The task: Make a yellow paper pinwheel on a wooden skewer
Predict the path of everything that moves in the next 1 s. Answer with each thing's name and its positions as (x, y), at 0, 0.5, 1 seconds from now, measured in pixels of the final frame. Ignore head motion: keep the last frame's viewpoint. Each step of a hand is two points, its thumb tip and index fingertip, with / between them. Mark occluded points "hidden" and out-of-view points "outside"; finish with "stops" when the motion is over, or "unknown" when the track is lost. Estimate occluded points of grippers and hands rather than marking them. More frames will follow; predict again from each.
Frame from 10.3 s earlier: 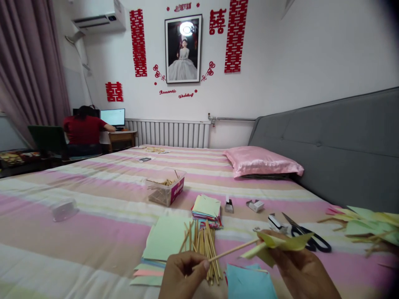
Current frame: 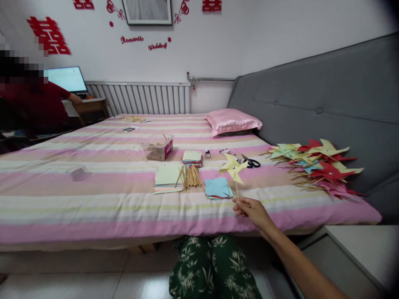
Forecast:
yellow paper pinwheel on a wooden skewer: (234, 169) (223, 166) (215, 151)
right hand: (235, 200)/(232, 202) (224, 199)/(219, 201) (217, 177)/(213, 182)

